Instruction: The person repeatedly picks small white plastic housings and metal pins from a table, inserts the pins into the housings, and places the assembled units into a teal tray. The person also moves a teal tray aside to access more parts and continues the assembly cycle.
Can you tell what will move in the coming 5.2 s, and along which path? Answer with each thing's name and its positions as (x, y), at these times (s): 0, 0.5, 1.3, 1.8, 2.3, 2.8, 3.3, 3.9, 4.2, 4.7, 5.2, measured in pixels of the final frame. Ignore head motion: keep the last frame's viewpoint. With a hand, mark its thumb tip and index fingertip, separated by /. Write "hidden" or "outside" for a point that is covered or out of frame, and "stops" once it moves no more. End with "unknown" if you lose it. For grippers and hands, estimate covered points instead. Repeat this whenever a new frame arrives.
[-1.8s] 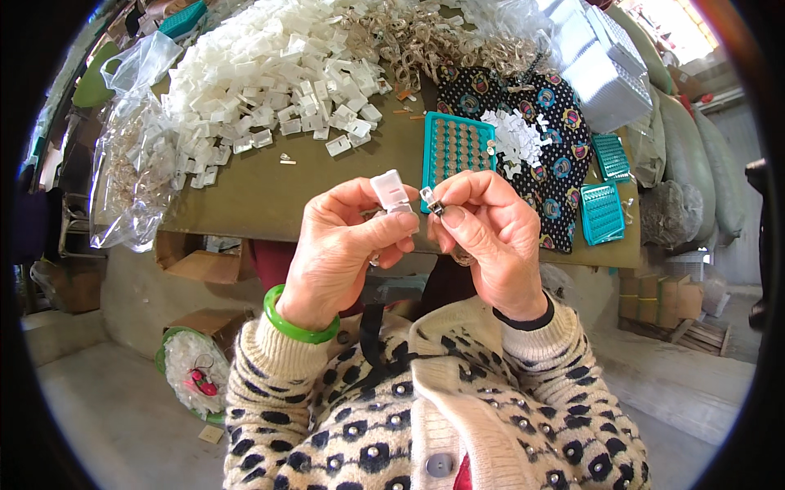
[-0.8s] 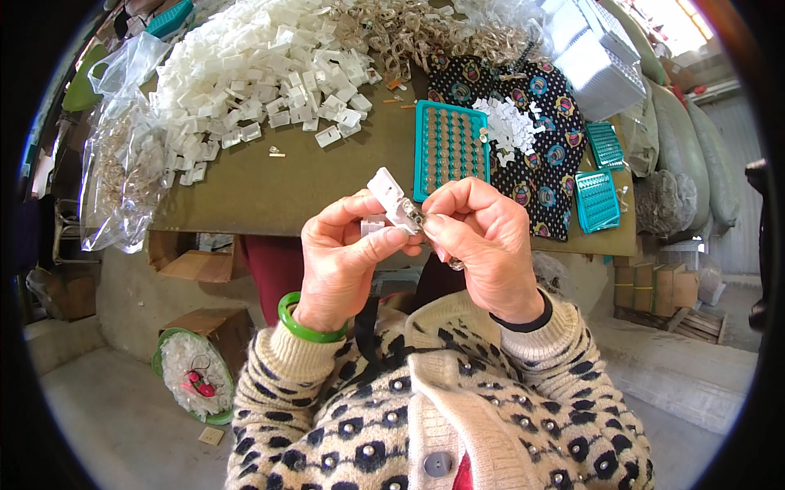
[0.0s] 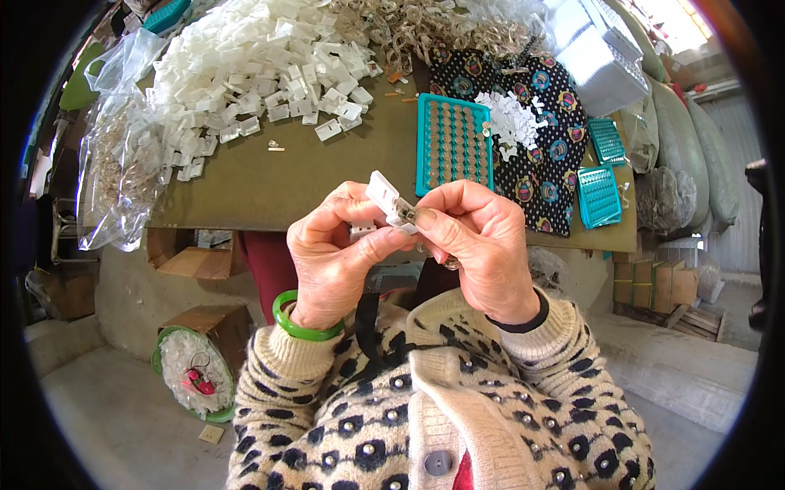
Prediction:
white hinged plastic housing: (391, 203) (382, 200) (373, 202) (362, 197) (388, 212) (421, 238) (411, 237) (419, 199) (418, 190) (423, 197) (428, 204)
closed white plastic housing: (362, 232) (362, 228) (367, 250) (361, 246) (358, 239) (376, 244) (391, 248) (392, 217) (390, 216) (393, 229) (397, 234)
small circuit board with coiled wire: (405, 213) (398, 209) (388, 212) (376, 209) (396, 226) (402, 236) (407, 244) (421, 213) (422, 206) (421, 214) (429, 220)
small button cell battery: hidden hidden hidden hidden hidden hidden (477, 137) (477, 137) (480, 144) (427, 208) (432, 215)
left hand: (403, 238)/(389, 216) (394, 230)/(376, 212) (373, 215)/(375, 204) (360, 210)/(367, 190) (385, 231)/(379, 210) (418, 253)/(415, 234) (410, 250)/(407, 230) (416, 221)/(414, 199) (417, 219)/(414, 186) (425, 229)/(420, 196) (427, 234)/(424, 201)
right hand: (420, 215)/(419, 211) (421, 231)/(418, 221) (406, 223)/(416, 220) (403, 233)/(412, 229) (407, 231)/(404, 217) (428, 241)/(421, 234) (483, 126)/(486, 122) (489, 140)/(484, 131) (489, 140)/(492, 136) (441, 218)/(437, 201) (453, 217)/(447, 197)

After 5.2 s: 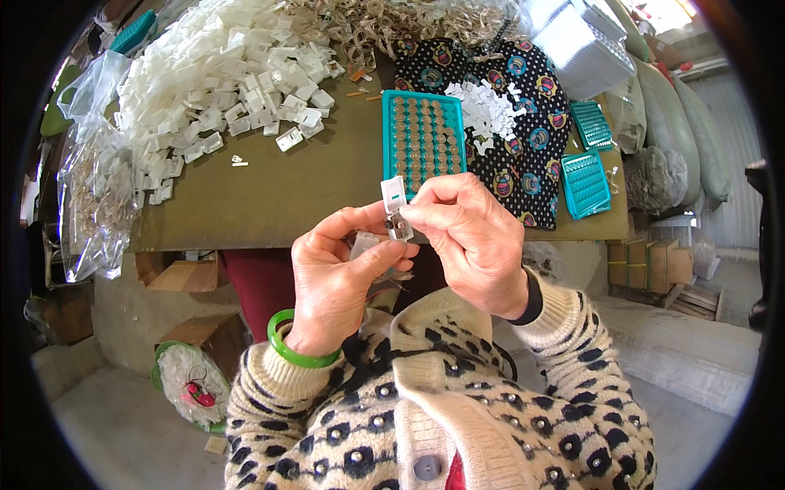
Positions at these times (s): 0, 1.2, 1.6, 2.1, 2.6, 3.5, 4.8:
white hinged plastic housing: (396, 209) (378, 211) (391, 197) (386, 202) (387, 214) (391, 233) (376, 240)
small circuit board with coiled wire: (399, 227) (383, 223) (396, 212) (389, 221) (384, 234) (391, 243) hidden
small button cell battery: hidden hidden (441, 132) (399, 214) (390, 230) (395, 241) hidden
left hand: (397, 242)/(392, 207) (377, 224)/(371, 212) (375, 216)/(385, 188) (371, 228)/(376, 197) (372, 241)/(373, 212) (374, 244)/(378, 225) (366, 248)/(358, 224)
right hand: (422, 222)/(412, 205) (454, 134)/(454, 124) (446, 132)/(449, 127) (405, 213)/(409, 202) (396, 230)/(403, 220) (401, 215)/(395, 194) (483, 158)/(481, 146)

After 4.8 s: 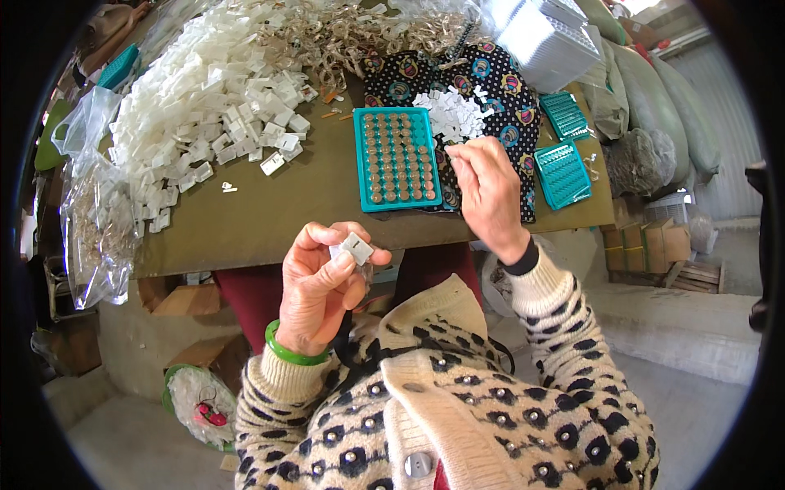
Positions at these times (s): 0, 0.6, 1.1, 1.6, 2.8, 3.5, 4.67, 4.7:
white hinged plastic housing: (356, 249) (374, 243) (386, 243) (389, 236) (386, 240) (388, 233) (309, 237) (307, 236)
closed white plastic housing: hidden hidden hidden hidden hidden (377, 267) (310, 268) (309, 269)
small white plastic tab: hidden hidden (449, 188) (454, 167) (480, 180) hidden (306, 226) (304, 226)
left hand: (348, 257)/(338, 236) (364, 245)/(363, 230) (368, 245)/(375, 220) (367, 235)/(378, 216) (366, 238)/(375, 222) (370, 227)/(380, 213) (293, 236)/(306, 220) (293, 236)/(306, 221)
right hand: (453, 162)/(450, 151) (453, 154)/(450, 147) (458, 174)/(455, 179) (455, 161)/(455, 160) (489, 184)/(491, 182) (510, 167)/(512, 168) (314, 226)/(315, 226) (311, 228)/(313, 227)

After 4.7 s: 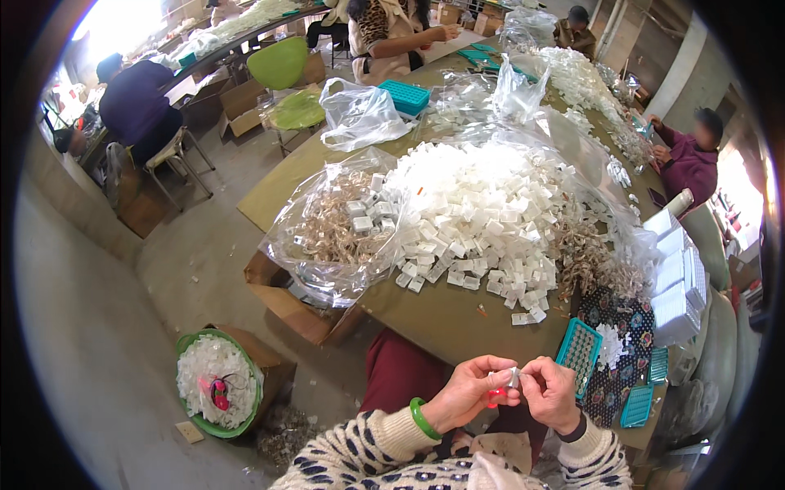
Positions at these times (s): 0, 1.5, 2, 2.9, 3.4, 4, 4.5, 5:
translucent white plastic bag: (362, 116) (362, 116) (362, 116) (378, 65) (385, 137) (390, 110) (379, 133) (358, 131)
left hand: (504, 371)/(513, 366) (491, 438)/(497, 437) (492, 451)/(495, 446) (482, 447)/(485, 446) (485, 444)/(487, 442) (484, 444)/(485, 443) (484, 444)/(486, 443) (487, 438)/(491, 437)
right hand: (524, 375)/(527, 376) (501, 349)/(504, 347) (424, 150)/(429, 149) (422, 56)/(418, 58) (448, 140)/(440, 144) (416, 82)/(419, 81) (413, 120)/(427, 122) (397, 119)/(396, 121)

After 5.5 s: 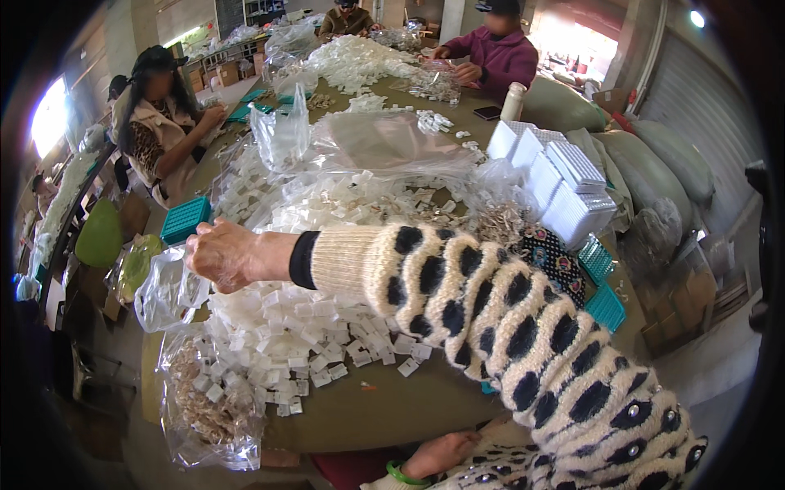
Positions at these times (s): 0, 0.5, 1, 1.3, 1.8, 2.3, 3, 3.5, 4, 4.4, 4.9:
white hinged plastic housing: hidden hidden hidden hidden (408, 442) (425, 437) hidden hidden hidden hidden hidden
white hinged plastic housing: hidden hidden (429, 382) (429, 382) (410, 368) (433, 418) (431, 385) (426, 383) (424, 383) (411, 384) (430, 388)
small circuit board with coiled wire: hidden hidden hidden hidden hidden hidden hidden (415, 240) (436, 240) (443, 293) (442, 384)
left hand: (472, 443)/(475, 438) (464, 405)/(469, 411) (479, 407)/(480, 408) (491, 440)/(491, 443) (400, 417)/(408, 410) (410, 410)/(432, 408) (433, 400)/(427, 385) (433, 393)/(428, 379) (431, 391)/(427, 384) (426, 392)/(413, 385) (440, 392)/(421, 388)
right hand: (220, 277)/(207, 268) (332, 335)/(314, 327) (501, 326)/(497, 323) (438, 394)/(443, 388) (420, 384)/(421, 377) (456, 411)/(459, 403) (405, 292)/(406, 286) (419, 237)/(416, 240) (444, 212)/(436, 211) (451, 300)/(439, 297) (448, 384)/(441, 370)

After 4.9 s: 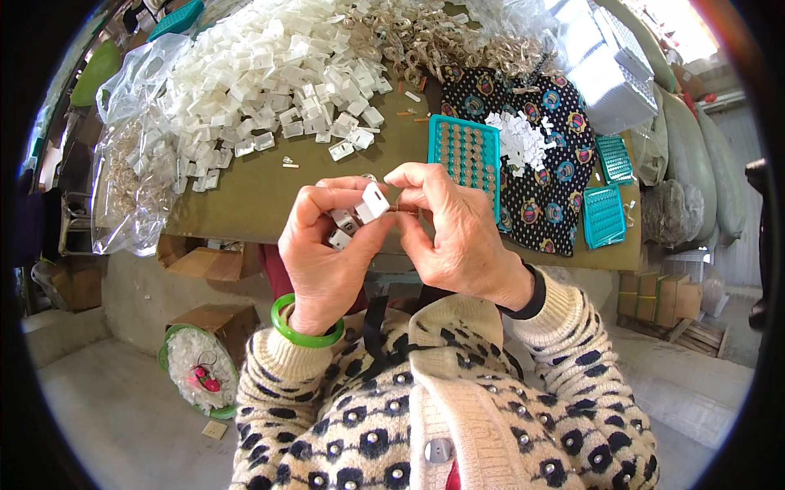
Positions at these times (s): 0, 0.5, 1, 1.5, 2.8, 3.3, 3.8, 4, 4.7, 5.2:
white hinged plastic housing: (370, 205) (375, 229) (400, 243) (394, 241) (392, 237) (402, 237) (393, 231) (388, 229) (384, 229) (381, 225)
small circuit board with coiled wire: (391, 207) (400, 240) (419, 251) (407, 252) (408, 242) (410, 243) (407, 242) (402, 240) (399, 239) (395, 237)
left hand: (386, 219)/(361, 202) (389, 242)/(371, 233) (406, 265)/(398, 240) (398, 257)/(393, 239) (402, 259)/(392, 240) (402, 248)/(390, 238) (390, 245)/(391, 236) (384, 242)/(387, 236) (382, 238)/(386, 227) (384, 243)/(384, 215)
right hand: (401, 212)/(395, 184) (414, 253)/(413, 242) (422, 263)/(431, 247) (420, 268)/(417, 244) (430, 253)/(425, 247) (436, 257)/(426, 256) (426, 244)/(429, 247) (421, 248)/(424, 247) (415, 249)/(423, 249) (420, 256)/(414, 249)

